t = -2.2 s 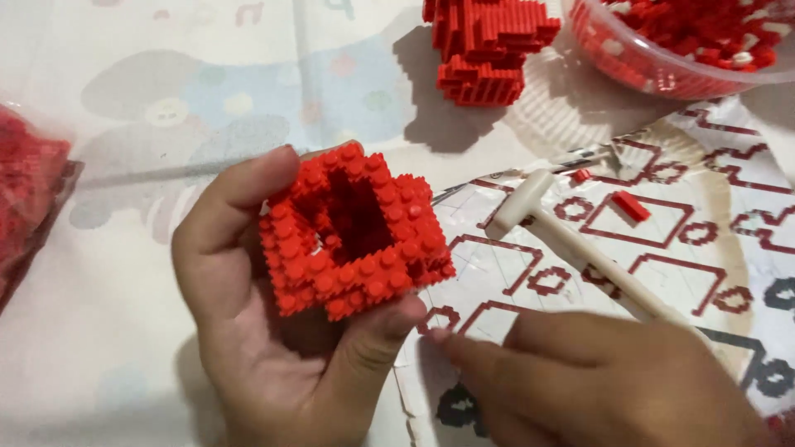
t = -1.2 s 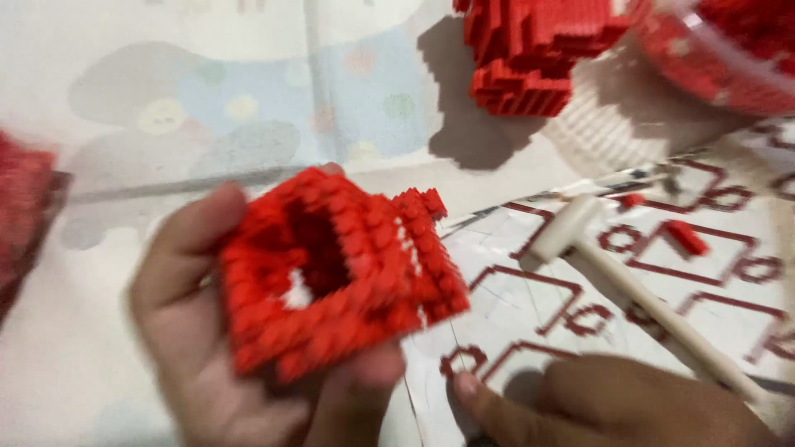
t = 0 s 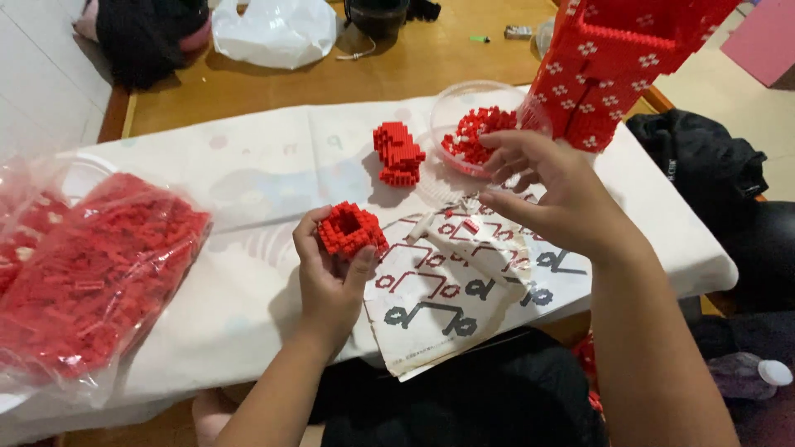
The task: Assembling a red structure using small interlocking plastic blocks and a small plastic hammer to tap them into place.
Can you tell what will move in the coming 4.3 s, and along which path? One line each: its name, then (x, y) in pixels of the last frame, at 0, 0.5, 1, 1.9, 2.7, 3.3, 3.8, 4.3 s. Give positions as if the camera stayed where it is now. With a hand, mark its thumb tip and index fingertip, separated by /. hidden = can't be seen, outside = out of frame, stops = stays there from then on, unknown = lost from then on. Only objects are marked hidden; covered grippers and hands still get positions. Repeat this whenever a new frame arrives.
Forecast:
hollow red block structure: (352, 232) (352, 230) (351, 230) (358, 236) (346, 223) (353, 225) (352, 221) (356, 216)
small red block: hidden hidden hidden (400, 228) (400, 211) (396, 214) (399, 225) (400, 223)
left hand: (371, 248)/(333, 214) (368, 247)/(328, 206) (370, 246)/(331, 202) (381, 263)/(353, 204) (357, 241)/(328, 197) (358, 245)/(334, 200) (353, 245)/(344, 206) (353, 238)/(344, 201)
right hand: (483, 199)/(481, 142) (492, 129)/(483, 127) (447, 139)/(449, 140) (396, 236)/(395, 223) (405, 211)/(398, 200) (402, 216)/(393, 205) (406, 227)/(399, 212) (405, 220)/(399, 210)

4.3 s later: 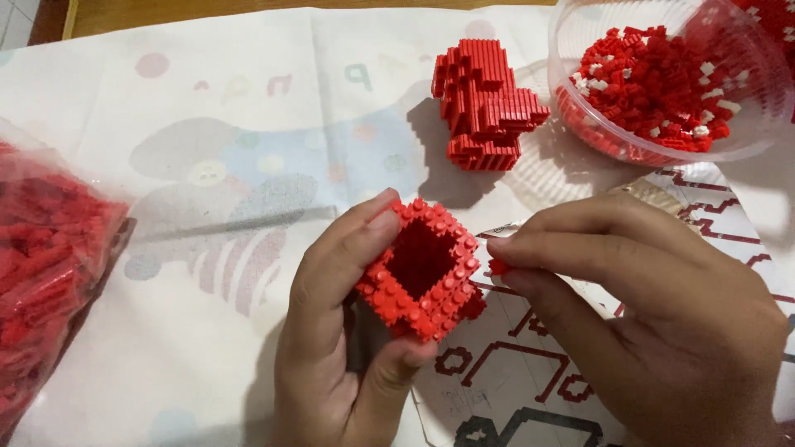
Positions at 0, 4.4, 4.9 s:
hollow red block structure: (421, 269) (446, 302) (440, 303)
left hand: (419, 345)/(385, 220) (447, 395)/(447, 262) (439, 391)/(445, 261)

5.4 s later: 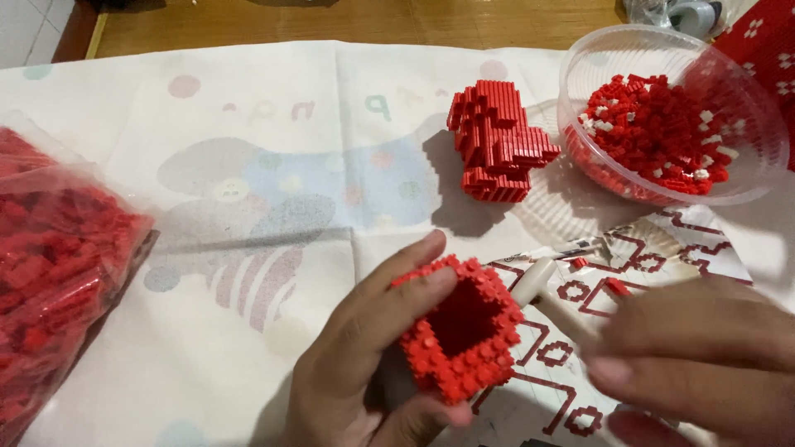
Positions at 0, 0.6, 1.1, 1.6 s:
hollow red block structure: (460, 328) (421, 296) (427, 297) (432, 299)
left hand: (458, 417)/(441, 275) (425, 369)/(381, 248) (436, 368)/(397, 255) (442, 376)/(403, 253)
right hand: (610, 424)/(598, 363) (530, 439)/(458, 403) outside/(464, 403) outside/(461, 399)

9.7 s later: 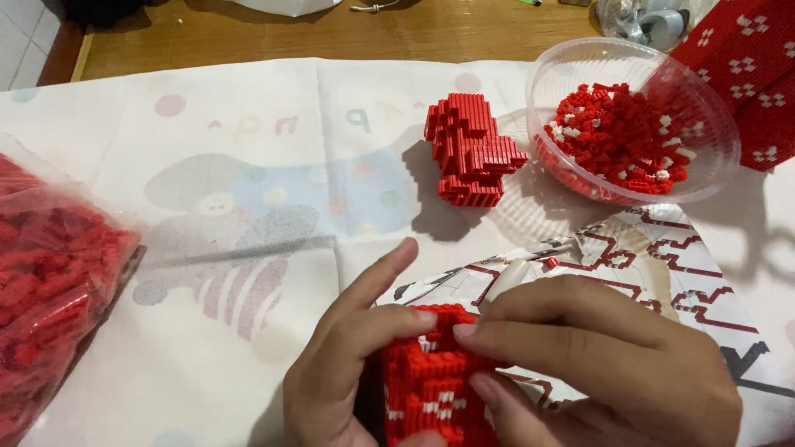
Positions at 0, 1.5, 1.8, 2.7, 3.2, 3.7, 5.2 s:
hollow red block structure: (435, 375) (420, 382) (429, 378) (429, 360) (358, 318) (375, 320) (392, 335)
left hand: (438, 411)/(431, 327) (426, 413)/(429, 382) (441, 396)/(426, 360) (451, 414)/(400, 360) (373, 362)/(378, 337) (395, 372)/(380, 341) (419, 375)/(413, 339)
right hand: (470, 362)/(458, 337) (431, 376)/(414, 347) (466, 375)/(452, 340) (549, 339)/(568, 310) (519, 424)/(481, 386) (505, 428)/(456, 386) outside/(482, 396)

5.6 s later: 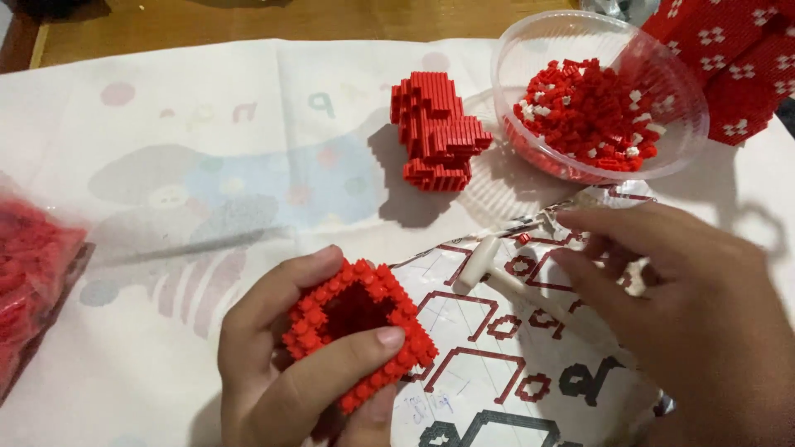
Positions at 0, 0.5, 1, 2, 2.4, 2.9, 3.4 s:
hollow red block structure: (358, 330) (402, 331) (422, 345) (419, 356) (367, 303) (355, 284) (374, 307)
small red block: (523, 238) (532, 241) hidden hidden (530, 352) (489, 340) (462, 333)
left hand: (389, 363)/(396, 338) (399, 351)/(361, 305) (427, 430)/(399, 334) (418, 437)/(415, 332) (355, 369)/(327, 273) (355, 336)/(315, 262) (370, 364)/(338, 272)
right hand: (561, 258)/(559, 216) (528, 258)/(531, 238) (540, 254)/(542, 239) (433, 413)/(423, 406) (531, 355)/(547, 333) (456, 345)/(448, 345) (466, 347)/(457, 333)

